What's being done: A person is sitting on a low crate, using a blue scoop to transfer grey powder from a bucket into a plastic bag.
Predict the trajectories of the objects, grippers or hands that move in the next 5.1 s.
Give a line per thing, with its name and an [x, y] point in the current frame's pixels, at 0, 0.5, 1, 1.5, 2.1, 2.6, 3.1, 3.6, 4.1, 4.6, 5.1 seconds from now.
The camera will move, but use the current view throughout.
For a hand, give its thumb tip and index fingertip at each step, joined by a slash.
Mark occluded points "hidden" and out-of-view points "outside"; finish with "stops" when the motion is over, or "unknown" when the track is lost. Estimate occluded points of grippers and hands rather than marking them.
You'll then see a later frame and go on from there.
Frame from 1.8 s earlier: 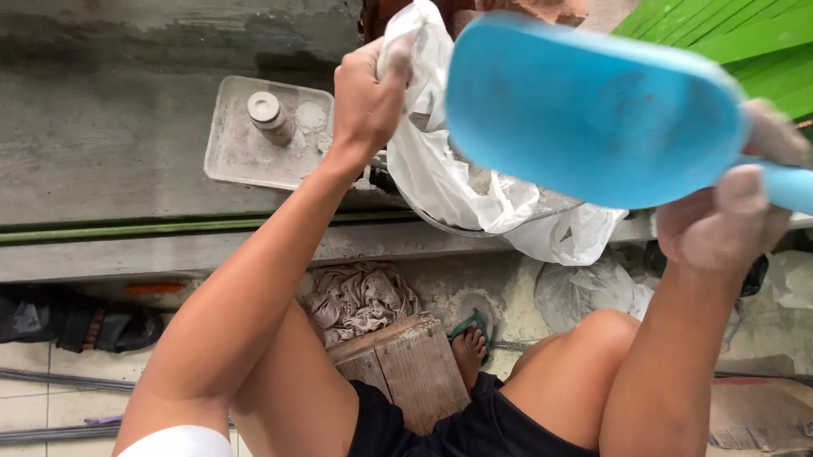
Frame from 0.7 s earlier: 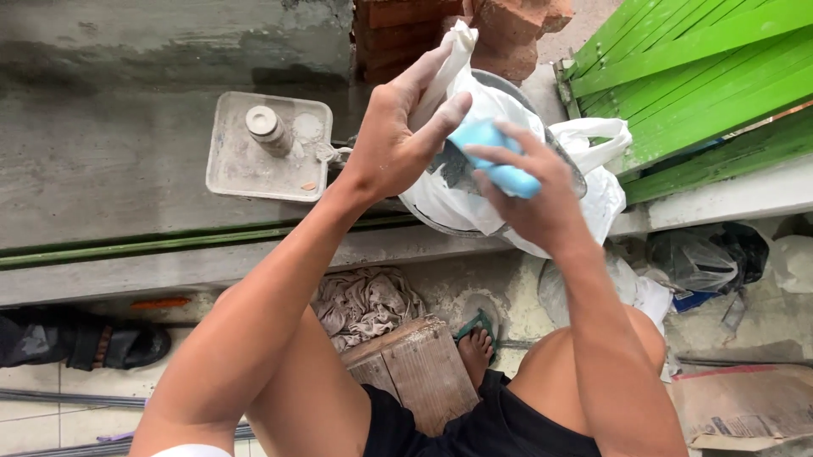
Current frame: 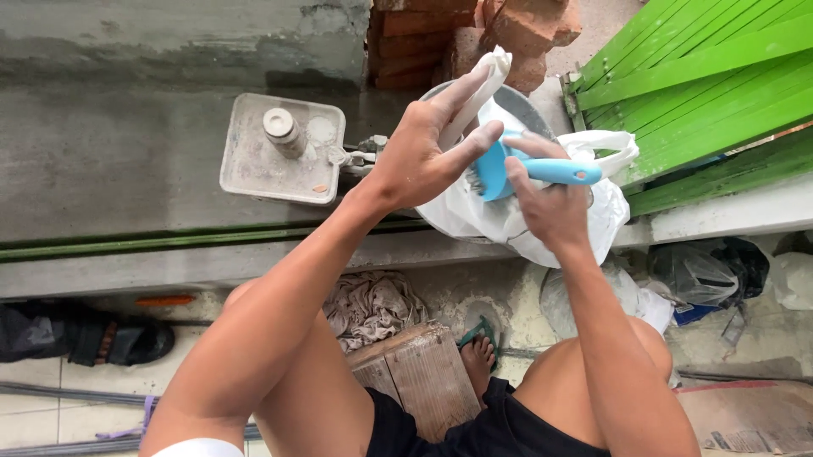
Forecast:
blue plastic scoop: [511, 165] [520, 157] [520, 155] [675, 153] [745, 225] [614, 203] [698, 190] [589, 164] [482, 153] [495, 161] [483, 175]
white plastic bag: [470, 197] [477, 192] [477, 179] [530, 168] [530, 168] [530, 168] [519, 145] [476, 162] [490, 186] [459, 174] [488, 166]
white plastic bag: [597, 203] [597, 203] [597, 203] [597, 203] [581, 215] [607, 235] [587, 219] stops
left hand: [497, 125]/[491, 60] [503, 124]/[501, 62] [488, 104]/[491, 74] [531, 125]/[552, 99] [584, 148]/[569, 168] [627, 163]/[616, 177] [533, 229]/[518, 170] [495, 241]/[523, 224] [494, 127]/[495, 26] [421, 82]/[442, 76] [435, 73]/[452, 1]
right hand: [512, 159]/[507, 143] [541, 147]/[533, 134] [557, 155]/[547, 142] [768, 193]/[731, 168] outside/[794, 246] [621, 199]/[632, 191] [698, 184]/[737, 156] [597, 217]/[579, 178] [472, 156]/[478, 126] [496, 176]/[480, 138] [473, 207]/[448, 186]

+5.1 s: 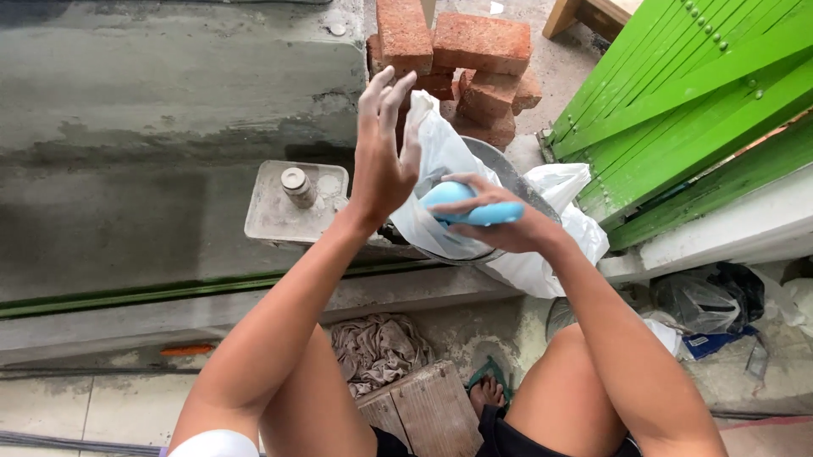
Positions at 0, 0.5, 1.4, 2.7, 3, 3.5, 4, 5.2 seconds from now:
blue plastic scoop: [457, 203] [474, 188] [466, 200] [489, 182] [470, 202] [477, 179] [478, 207] [485, 195]
white plastic bag: [438, 178] [437, 193] [433, 207] [445, 205] [449, 185] [447, 205] [449, 221] [448, 200]
left hand: [408, 127]/[411, 78] [454, 256]/[454, 222] [444, 172]/[450, 163] [446, 135]/[450, 113] [456, 237]/[478, 173] [453, 261]/[440, 246] [412, 206]/[420, 212] [430, 157]/[427, 157]
right hand: [452, 230]/[429, 214] [471, 186]/[465, 161] [452, 226]/[431, 193] [480, 207]/[473, 169] [464, 216]/[449, 197] [477, 210]/[470, 178] [472, 205]/[475, 177] [503, 183]/[502, 174]

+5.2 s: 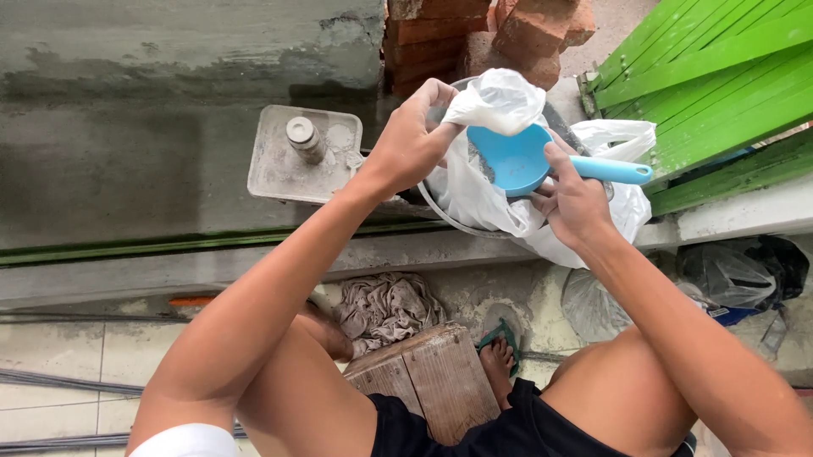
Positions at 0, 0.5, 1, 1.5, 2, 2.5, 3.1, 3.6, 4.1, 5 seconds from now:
blue plastic scoop: [523, 157] [550, 151] [644, 146] [792, 217] [732, 233] [647, 213] [766, 161] [714, 143] [533, 160] [512, 169]
white plastic bag: [483, 165] [484, 152] [511, 149] [511, 149] [511, 149] [511, 149] [511, 149] [505, 146] [486, 136] [496, 155]
white plastic bag: [610, 197] [610, 197] [610, 197] [625, 215] [613, 220] [660, 223] [630, 221] [616, 206] stops
left hand: [469, 114]/[464, 113] [480, 86]/[466, 78] [548, 104]/[530, 32] [656, 179]/[648, 127] [638, 163]/[620, 161] [653, 154]/[622, 159] [633, 178]/[627, 176] [532, 261]/[510, 212] [512, 254]/[537, 240] [515, 216]/[488, 206]
right hand: [548, 146]/[545, 132] [596, 146]/[573, 151] [720, 164]/[678, 162] outside [809, 245]/[766, 249] [663, 209]/[672, 188] [807, 168]/outside [778, 166]/[805, 117] [535, 177]/[538, 133] [522, 163]/[524, 172]

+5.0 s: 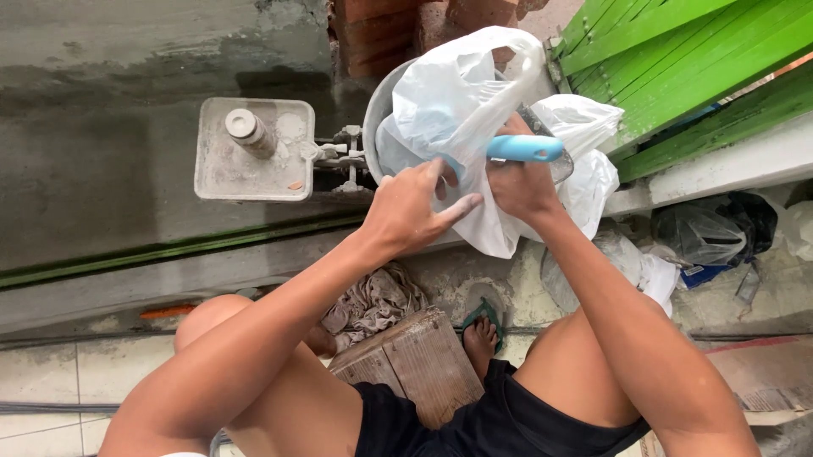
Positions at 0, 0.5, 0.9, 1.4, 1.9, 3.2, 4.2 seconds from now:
blue plastic scoop: [473, 147] [478, 137] [468, 134] [480, 142] [489, 125] [662, 175] [727, 102]
white plastic bag: [455, 133] [453, 126] [430, 114] [437, 118] [444, 116] [517, 140] [517, 140]
white plastic bag: [578, 171] [578, 171] [578, 171] [578, 171] [578, 171] [567, 191] [578, 166]
left hand: [477, 198]/[451, 188] [482, 196]/[470, 198] [440, 159]/[440, 175] [452, 166]/[447, 184] [453, 170]/[451, 184] [564, 131]/[561, 133] [523, 115]/[520, 61]
right hand: [482, 140]/[485, 150] [474, 139]/[481, 132] [451, 149]/[442, 115] [479, 138]/[474, 109] [522, 109]/[514, 90] [700, 173]/[702, 149] [790, 131]/outside

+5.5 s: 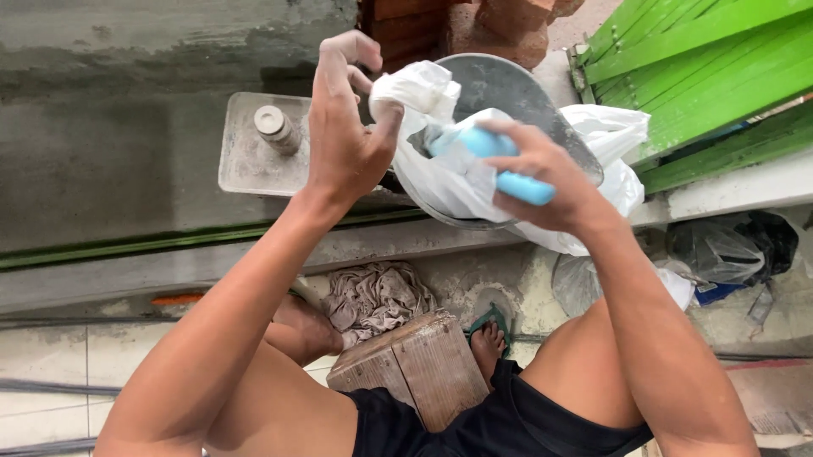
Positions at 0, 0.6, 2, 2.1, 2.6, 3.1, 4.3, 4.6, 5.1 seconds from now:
blue plastic scoop: [485, 152] [508, 152] [494, 147] [498, 143] [506, 147] [521, 159] [777, 194] [709, 211] [615, 191]
white plastic bag: [442, 152] [487, 170] [477, 177] [467, 172] [472, 174] [472, 168] [467, 123] stops
white plastic bag: [600, 178] [600, 178] [600, 178] [600, 178] [600, 178] [600, 178] [600, 178] [591, 197] [608, 200]
left hand: [387, 97]/[380, 68] [522, 107]/[546, 18] [469, 197]/[473, 134] [443, 200]/[454, 141] [460, 80]/[461, 72] [489, 81]/[496, 62] [682, 155]/[709, 118] [613, 154]/[586, 148] [607, 135]/[611, 143]
right hand: [496, 192]/[472, 176] [502, 181]/[480, 149] [485, 185]/[463, 157] [481, 178]/[466, 150] [489, 161]/[486, 121] [516, 147]/[517, 124] outside [782, 212]/[724, 224] [607, 197]/[611, 168]

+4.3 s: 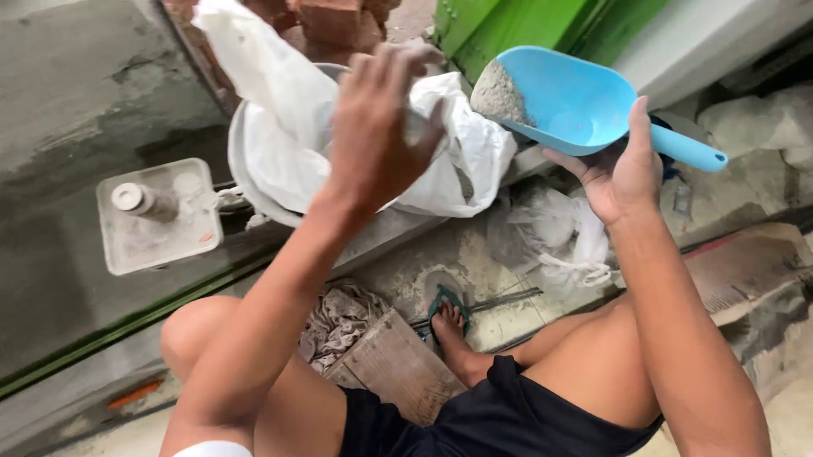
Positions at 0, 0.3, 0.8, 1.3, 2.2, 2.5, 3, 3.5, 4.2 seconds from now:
blue plastic scoop: [572, 104] [550, 137] [470, 147] [488, 121] [436, 43] [327, 131] [303, 161] [326, 148] [342, 142]
white plastic bag: [290, 127] [290, 127] [290, 127] [290, 127] [290, 127] [290, 127] [281, 145] [295, 150] [283, 162]
white plastic bag: [464, 155] [459, 160] [467, 156] [468, 147] [391, 177] stops
left hand: [444, 102]/[438, 65] [461, 115]/[435, 118] [437, 102]/[444, 107] [428, 79]/[433, 84] [309, 192]/[300, 175] [256, 135]/[182, 117] [204, 111]/[224, 117] [255, 74]/[217, 46] [142, 75]/[196, 109]
right hand: [645, 100]/[609, 105] [596, 117]/[571, 143] [464, 155]/[460, 129] [478, 137]/[470, 112] [521, 46]/outside [348, 137]/[325, 91] [325, 179]/[286, 179] [322, 153]/[312, 105] [347, 158]/[361, 103]

